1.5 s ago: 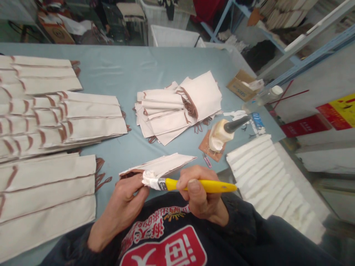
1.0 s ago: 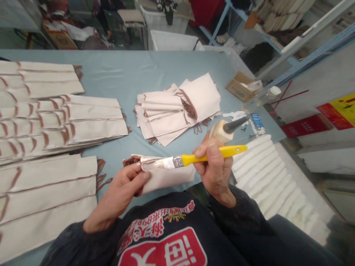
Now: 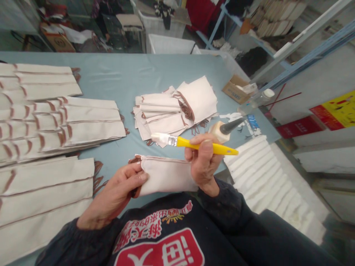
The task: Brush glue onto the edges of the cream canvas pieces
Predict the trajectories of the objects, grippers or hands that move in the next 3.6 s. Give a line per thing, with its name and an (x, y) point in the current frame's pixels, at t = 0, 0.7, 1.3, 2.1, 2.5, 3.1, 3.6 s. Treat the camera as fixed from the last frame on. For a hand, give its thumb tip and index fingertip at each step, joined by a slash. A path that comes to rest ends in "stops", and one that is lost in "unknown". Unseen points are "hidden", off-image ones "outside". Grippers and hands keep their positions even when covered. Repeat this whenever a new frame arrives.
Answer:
yellow-handled glue brush: (194, 145) (172, 174) (193, 175) (194, 182) (200, 172) (171, 155) (159, 150)
cream canvas piece with brown trim: (165, 174) (151, 170) (147, 167) (146, 167) (143, 167) (144, 176) (134, 174)
left hand: (152, 175)/(156, 177) (136, 170)/(139, 164) (134, 174)/(137, 177) (138, 190)/(143, 203) (137, 188)/(140, 199) (124, 181)/(131, 184) (110, 184)/(117, 185)
right hand: (200, 144)/(185, 149) (166, 180)/(157, 177) (188, 177)/(176, 176) (179, 182)/(172, 194) (209, 158)/(192, 169) (166, 154)/(157, 150) (154, 151)/(148, 149)

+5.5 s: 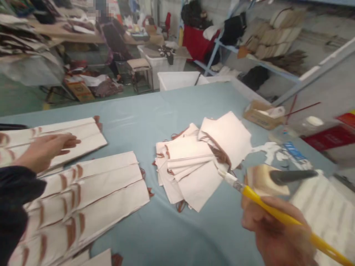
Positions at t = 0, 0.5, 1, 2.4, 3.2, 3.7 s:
yellow-handled glue brush: (280, 216) outside hidden hidden hidden hidden
cream canvas piece with brown trim: (189, 151) (188, 150) (222, 185) hidden hidden hidden
left hand: (93, 132)/(95, 142) (178, 151)/(173, 150) (219, 196)/(199, 174) unknown
right hand: (297, 224)/(261, 199) outside unknown

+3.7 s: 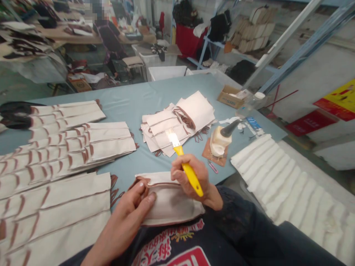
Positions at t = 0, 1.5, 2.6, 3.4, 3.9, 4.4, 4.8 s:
yellow-handled glue brush: (185, 163) hidden (185, 165) (181, 167) (175, 167) (177, 166) (174, 164)
cream canvas piece with brown trim: (169, 199) (149, 167) (151, 167) (148, 169) (159, 180) (153, 183) (153, 184)
left hand: (156, 192)/(156, 196) (148, 191)/(152, 189) (149, 189)/(154, 188) (153, 186)/(157, 184) (154, 178)/(158, 176) (155, 179)/(160, 175) (154, 181)/(159, 178)

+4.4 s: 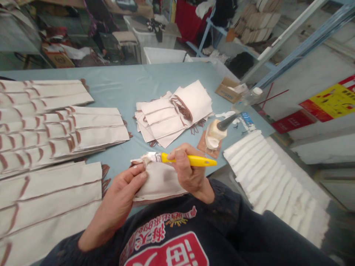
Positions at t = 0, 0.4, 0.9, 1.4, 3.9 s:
yellow-handled glue brush: (179, 159) (175, 157) (185, 153) (168, 152) hidden
left hand: (154, 172)/(158, 167) (152, 174)/(156, 170) (151, 172)/(154, 170) (147, 172)/(153, 172) (144, 176)/(147, 178)
right hand: (178, 153)/(169, 164) (176, 151)/(168, 162) (182, 147)/(172, 151) (164, 152)/(160, 153) unknown

